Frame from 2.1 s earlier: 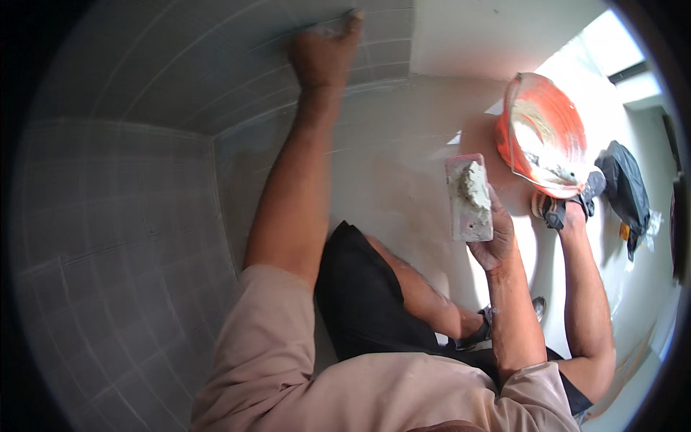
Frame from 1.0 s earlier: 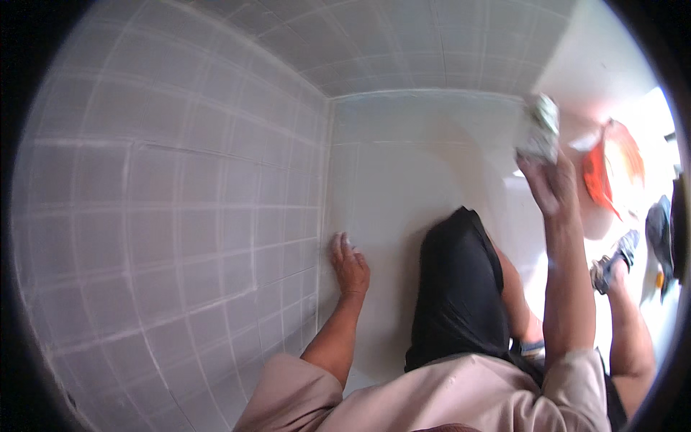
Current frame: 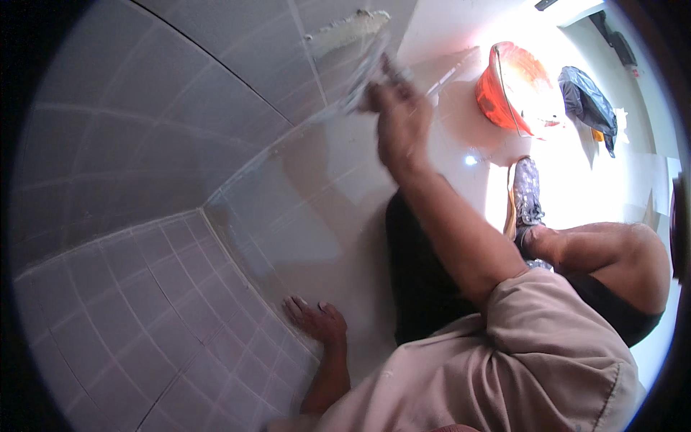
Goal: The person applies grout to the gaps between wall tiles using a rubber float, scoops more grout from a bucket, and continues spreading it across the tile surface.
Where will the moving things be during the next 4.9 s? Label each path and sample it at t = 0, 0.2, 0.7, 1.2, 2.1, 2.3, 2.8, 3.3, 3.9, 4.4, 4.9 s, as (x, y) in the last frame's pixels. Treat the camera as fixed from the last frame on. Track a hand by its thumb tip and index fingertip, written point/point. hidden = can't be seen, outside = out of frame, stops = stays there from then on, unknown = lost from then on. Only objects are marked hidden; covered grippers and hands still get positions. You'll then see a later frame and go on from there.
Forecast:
grout-covered rubber float: (364, 73) (364, 47) (360, 50) (340, 73) (299, 132) (292, 123) (247, 114) (248, 108) (274, 120) (274, 141) (284, 143)
left hand: (320, 302)/(294, 297) (317, 299)/(289, 293) (295, 278)/(271, 272) (294, 282)/(269, 276) stops
right hand: (372, 88)/(377, 65) (378, 54)/(371, 36) (379, 47)/(368, 33) (343, 69)/(336, 49) (306, 131)/(293, 122) (298, 124)/(285, 116) (255, 116)/(253, 104) (257, 104)/(251, 98) (275, 128)/(276, 111) (283, 136)/(272, 122) (292, 140)/(275, 133)

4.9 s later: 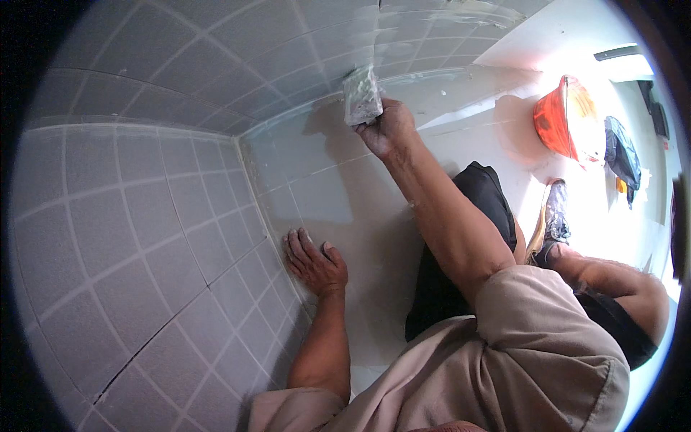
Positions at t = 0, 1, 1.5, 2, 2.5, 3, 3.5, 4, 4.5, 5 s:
grout-covered rubber float: (362, 96) (348, 64) (331, 23) (382, 2) hidden hidden hidden hidden hidden hidden
right hand: (371, 95)/(355, 83) (378, 62)/(377, 52) (342, 40)/(338, 37) (402, 25)/outside unknown

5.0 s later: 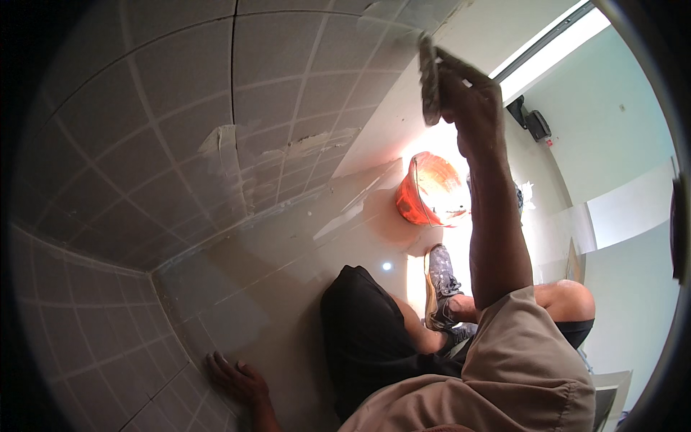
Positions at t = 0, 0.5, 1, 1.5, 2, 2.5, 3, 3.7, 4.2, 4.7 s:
grout-covered rubber float: (430, 79) (349, 44) (302, 74) (281, 109) hidden outside hidden outside (373, 15) outside
right hand: (439, 64)/(430, 53) (364, 50)/(352, 21) (312, 70)/(310, 76) (308, 92)/(305, 93) unknown

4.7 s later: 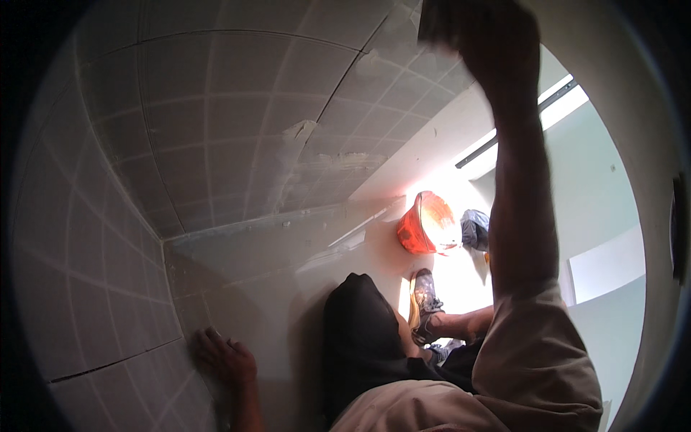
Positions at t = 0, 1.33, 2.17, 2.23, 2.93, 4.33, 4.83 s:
grout-covered rubber float: (437, 22) (380, 57) (349, 102) (337, 105) (322, 121) (281, 234) (280, 213)
right hand: (458, 15)/(468, 14) (381, 49)/(391, 52) (357, 120)/(341, 93) (348, 111)/(332, 81) (347, 152)/(316, 129) (283, 228)/(273, 223) (284, 210)/(280, 201)

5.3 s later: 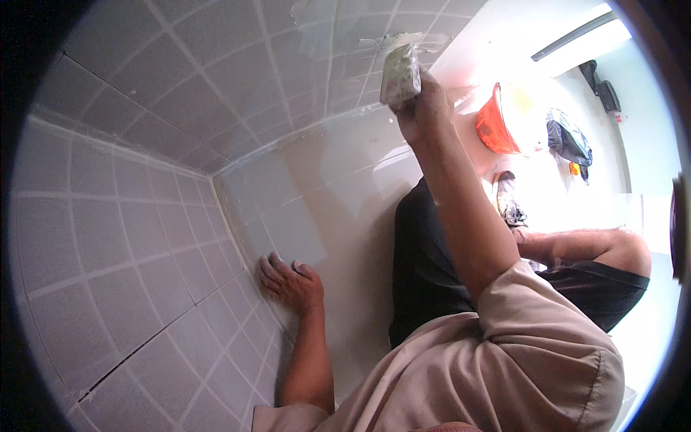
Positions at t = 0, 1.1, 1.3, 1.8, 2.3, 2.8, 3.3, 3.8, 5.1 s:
grout-covered rubber float: (399, 76) (423, 66) (389, 71) (312, 90) (265, 121) (211, 143) (237, 107) (322, 99) (203, 142)
right hand: (405, 64)/(390, 55) (428, 60)/(418, 48) (399, 64)/(390, 50) (320, 91)/(313, 72) (263, 122)/(262, 107) (214, 153)/(195, 132) (255, 127)/(231, 118) (324, 96)/(321, 85) (208, 158)/(185, 146)

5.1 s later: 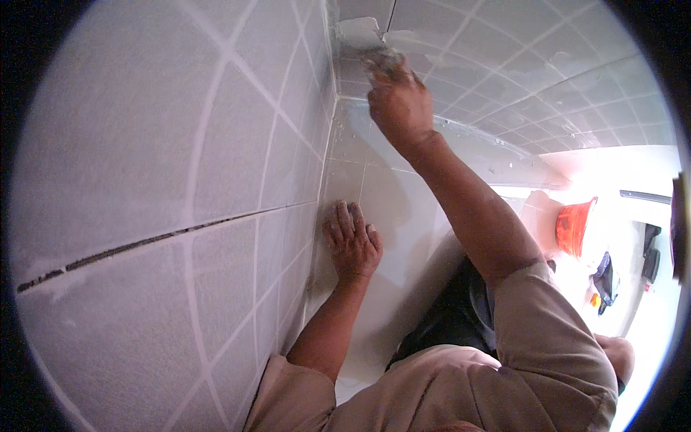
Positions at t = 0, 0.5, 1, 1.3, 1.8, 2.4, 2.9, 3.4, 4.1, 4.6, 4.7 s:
grout-covered rubber float: (383, 64) (400, 37) (476, 143) (568, 62) (598, 22) (568, 46) hidden hidden hidden hidden hidden
right hand: (375, 80)/(364, 53) (393, 79)/(388, 52) (494, 138)/(474, 127) (578, 82)/(572, 50) (611, 49)/(600, 22) (603, 73)/(590, 43) unknown

